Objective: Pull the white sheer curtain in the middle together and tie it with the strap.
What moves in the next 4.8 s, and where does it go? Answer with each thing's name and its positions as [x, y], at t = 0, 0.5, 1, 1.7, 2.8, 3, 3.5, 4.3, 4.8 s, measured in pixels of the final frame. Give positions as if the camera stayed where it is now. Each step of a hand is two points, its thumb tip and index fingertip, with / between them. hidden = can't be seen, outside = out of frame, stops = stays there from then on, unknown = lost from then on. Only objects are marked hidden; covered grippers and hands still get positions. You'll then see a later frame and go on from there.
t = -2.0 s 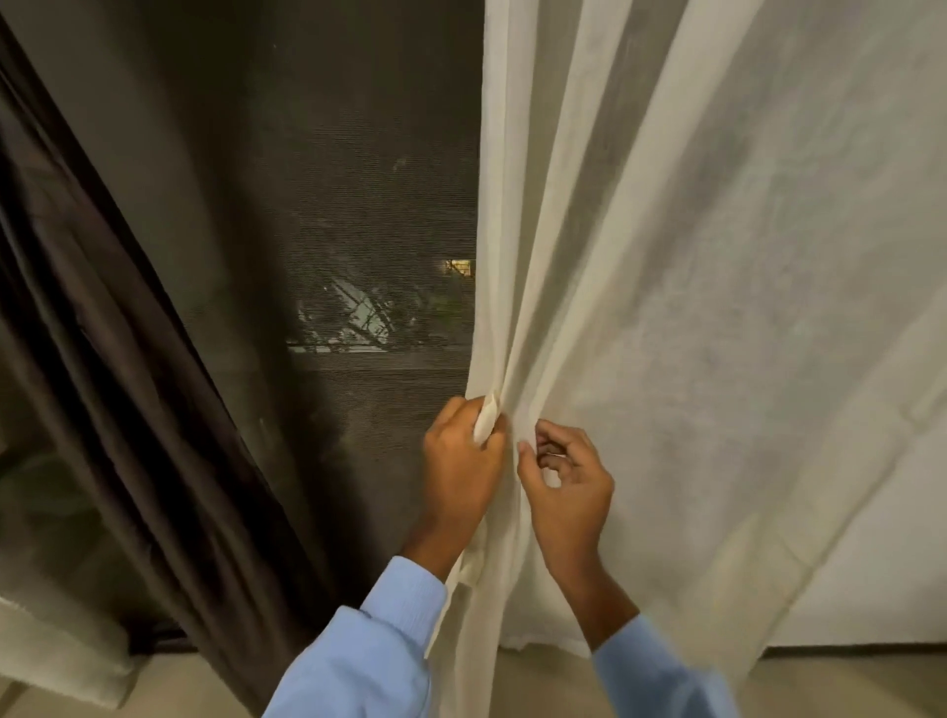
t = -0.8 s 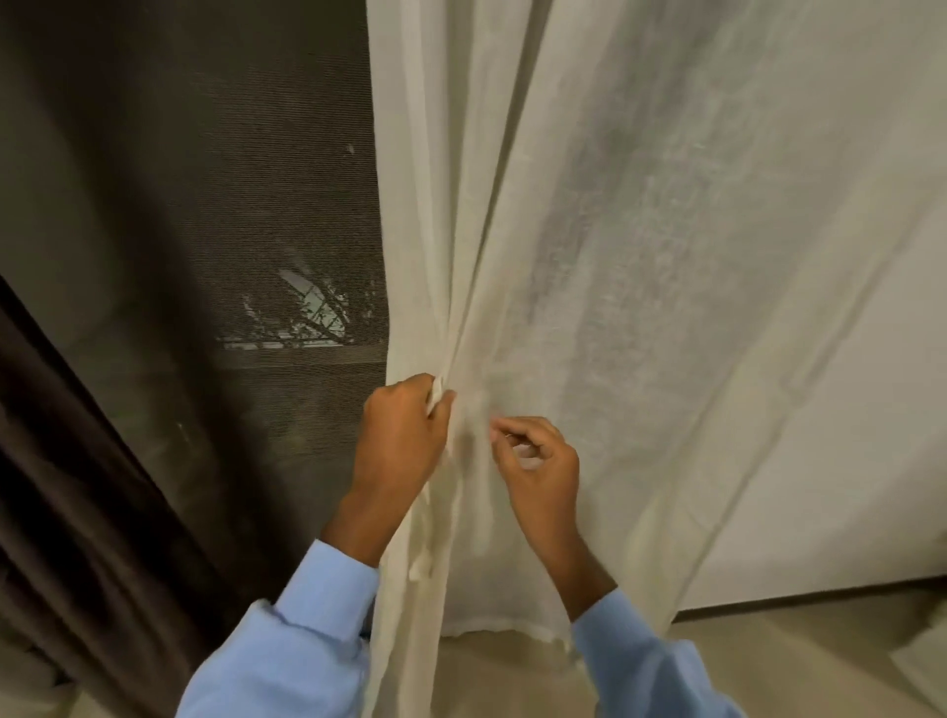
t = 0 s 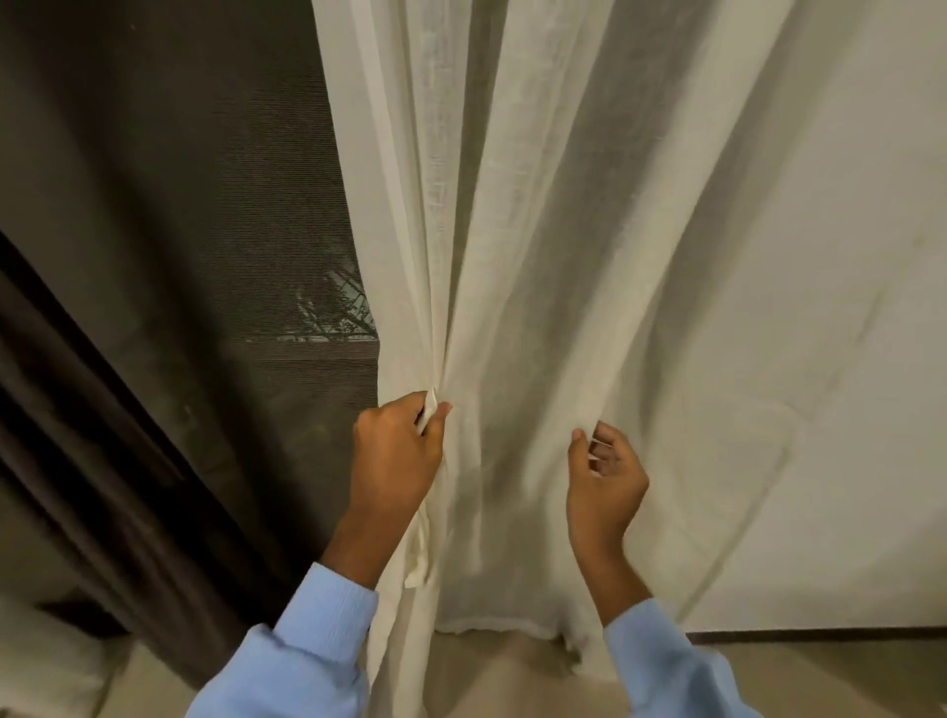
white sheer curtain: [518, 340] [515, 335] [509, 339] [512, 325] [477, 325] [477, 330] [465, 333] [463, 304] [473, 307]
white fabric tie strap: [419, 540] [440, 550] [449, 545] [432, 517] [445, 558] [444, 537] [475, 494] [476, 530] [467, 523]
left hand: [445, 404]/[422, 437] [472, 411]/[464, 439] [476, 397]/[465, 420] [436, 388]/[424, 407] [471, 418]/[470, 438] [451, 423]/[441, 454] [473, 422]/[461, 416] [520, 422]/[507, 401] [457, 439]/[462, 434]
right hand: [580, 433]/[583, 428] [484, 441]/[478, 421] [499, 445]/[492, 423] [635, 412]/[749, 397] [474, 425]/[474, 396] [453, 434]/[472, 399] [469, 429]/[465, 420] [491, 419]/[477, 430] [483, 425]/[480, 410]

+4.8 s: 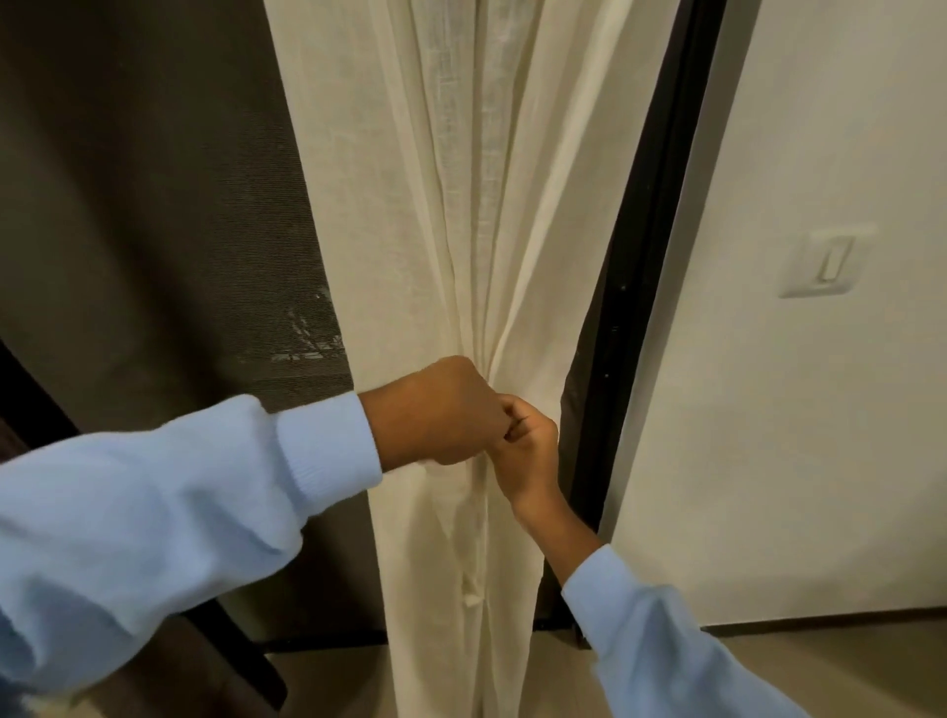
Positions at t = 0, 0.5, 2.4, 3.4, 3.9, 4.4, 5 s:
white sheer curtain: [462, 311] [449, 289] hidden [483, 308] [489, 306] [482, 307] [454, 312]
white fabric tie strap: [466, 518] [636, 359] hidden [525, 386] [527, 389] [539, 381] [523, 373]
left hand: [453, 437]/[457, 432] [631, 337]/[633, 329] unknown

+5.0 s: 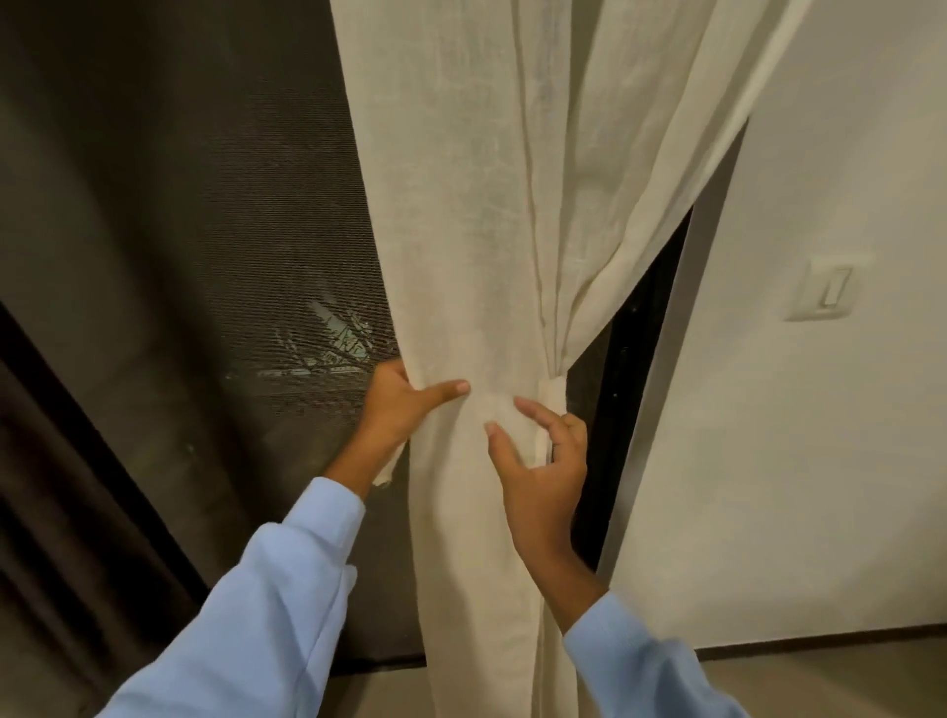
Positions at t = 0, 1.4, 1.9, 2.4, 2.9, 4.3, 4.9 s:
white sheer curtain: [485, 333] [500, 316] [514, 306] [521, 309] [530, 332] [544, 325] [526, 325]
white fabric tie strap: [552, 394] [513, 497] [534, 461] [552, 382] [528, 407] [533, 391] [520, 412]
left hand: [468, 385]/[452, 362] [532, 382]/[484, 367] [528, 353]/[504, 317] [530, 363]/[520, 324] [508, 397]/[528, 350] [512, 408]/[485, 435] [499, 396]/[476, 432]

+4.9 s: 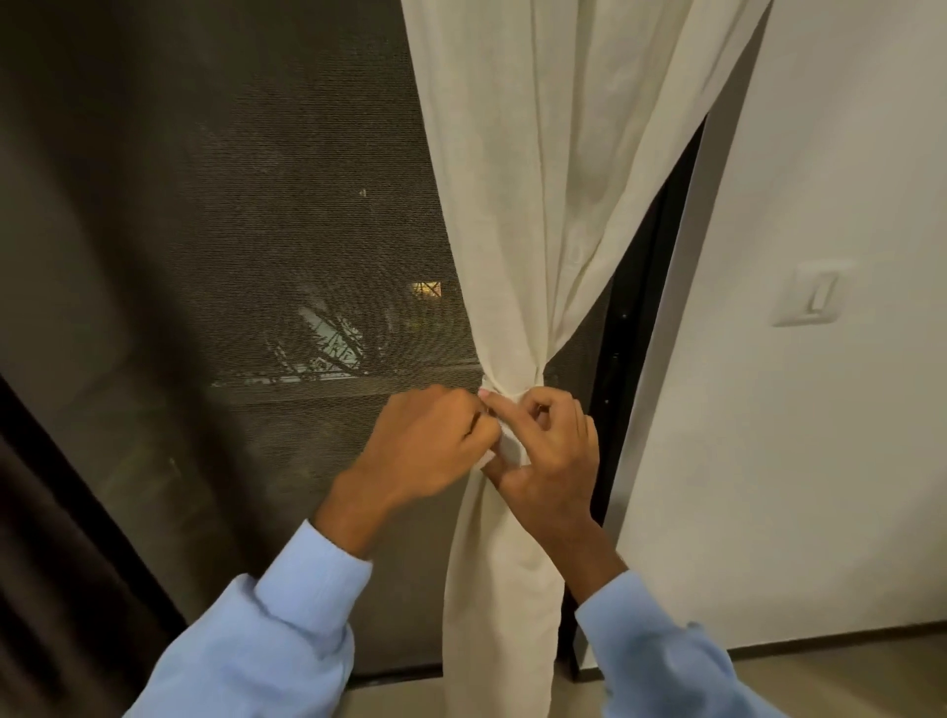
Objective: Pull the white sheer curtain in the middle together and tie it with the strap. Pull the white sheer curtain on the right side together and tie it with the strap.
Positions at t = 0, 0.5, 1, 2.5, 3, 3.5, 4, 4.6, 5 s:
white sheer curtain: [515, 333] [519, 327] [524, 314] [500, 303] [522, 305] [526, 340] [511, 347] stops
white fabric tie strap: [511, 422] [526, 411] [529, 379] [497, 397] [520, 381] [511, 375] stops
left hand: [488, 406]/[465, 444] [505, 398]/[515, 383] [507, 399]/[506, 406] [493, 372]/[482, 381] [544, 426]/[506, 332] [504, 445]/[507, 450] [529, 566]/[531, 547] [727, 696]/[717, 656] outside
right hand: [482, 422]/[490, 386] [515, 423]/[525, 399] [527, 389]/[554, 367] [501, 405]/[510, 398] [522, 401]/[532, 364] [520, 480]/[517, 487] [532, 573]/[530, 542] [723, 696]/[716, 656] outside

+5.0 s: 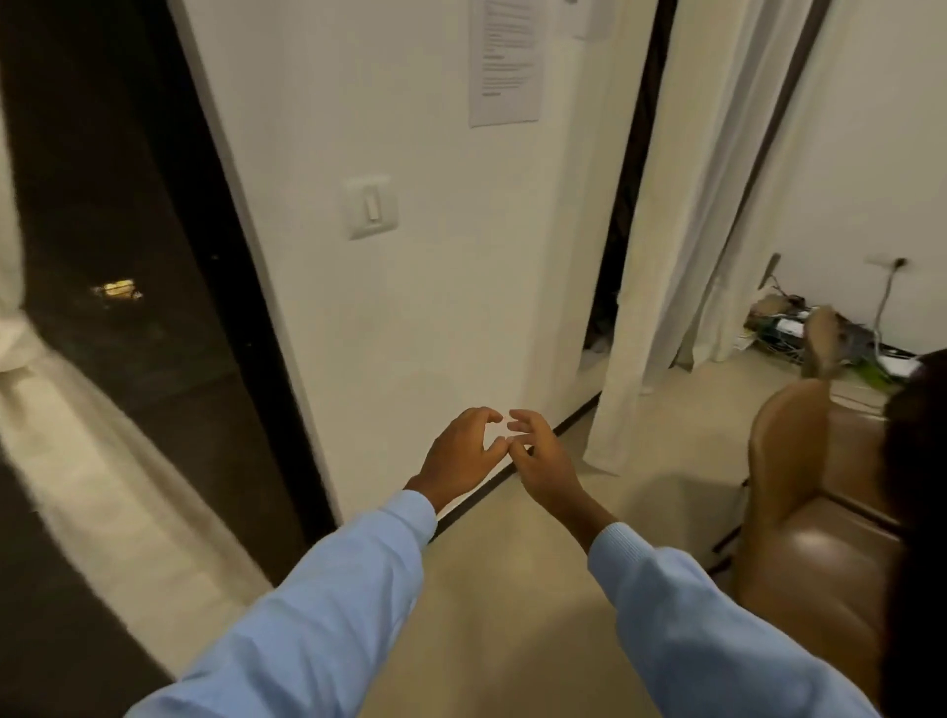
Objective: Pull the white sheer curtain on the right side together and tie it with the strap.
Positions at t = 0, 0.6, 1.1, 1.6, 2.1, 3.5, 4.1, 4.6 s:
white sheer curtain: [695, 207] [695, 207] [695, 207] [695, 207] [695, 207] [647, 180] [647, 181] [666, 190]
left hand: [505, 435]/[500, 414] [655, 356]/[641, 333] [686, 290]/[679, 268] [713, 257]/[704, 239] [688, 227]/[682, 213] [641, 190]/[634, 193] [675, 193]/[663, 199] [687, 198]/[682, 206]
right hand: [508, 435]/[510, 413] [660, 370]/[680, 349] [693, 301]/[716, 286] [721, 263]/[738, 250] [696, 229]/[709, 218] [658, 193]/[670, 189] [677, 198]/[682, 198] [673, 215]/[680, 206]

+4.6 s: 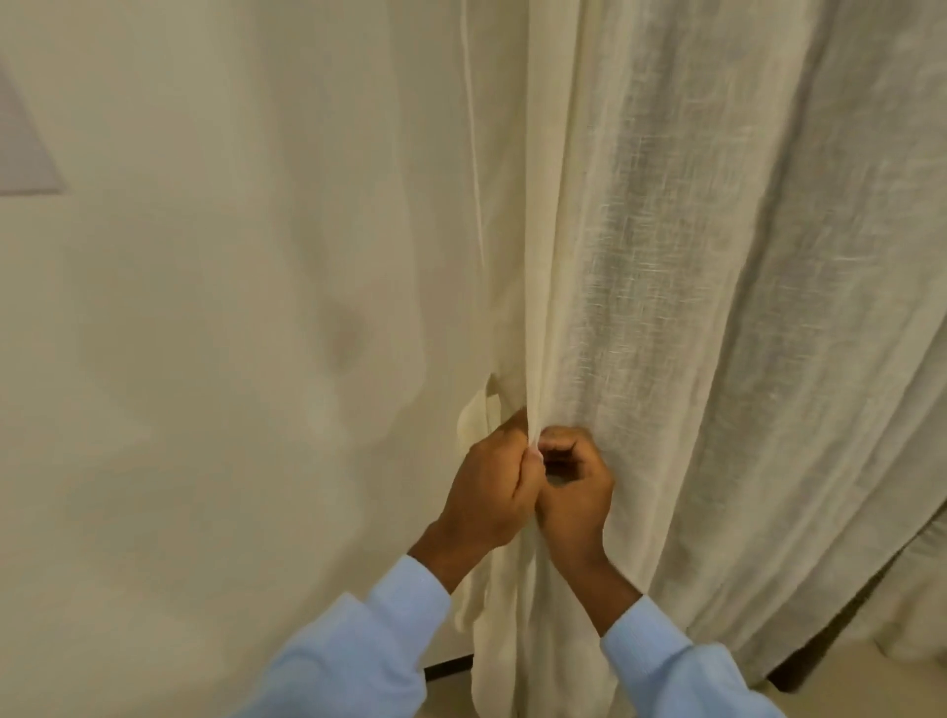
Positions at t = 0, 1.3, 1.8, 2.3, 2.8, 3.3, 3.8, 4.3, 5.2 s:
white sheer curtain: [636, 355] [586, 338] [545, 308] [544, 294] [575, 289] [633, 300] [680, 311] [680, 286] [735, 257]
left hand: [537, 437]/[543, 446] [470, 392]/[469, 418] [499, 364]/[463, 367] [504, 366]/[502, 393] [550, 374]/[544, 388] [589, 403]/[575, 415] [658, 397]/[660, 394] [657, 384]/[675, 411] [620, 377]/[632, 390]
right hand: [523, 459]/[533, 446] [601, 398]/[613, 383] [576, 349]/[576, 342] [563, 336]/[573, 323] [552, 372]/[558, 362] [635, 435]/[650, 419] [642, 401]/[645, 391] [637, 414]/[645, 411] [782, 336]/[819, 259]

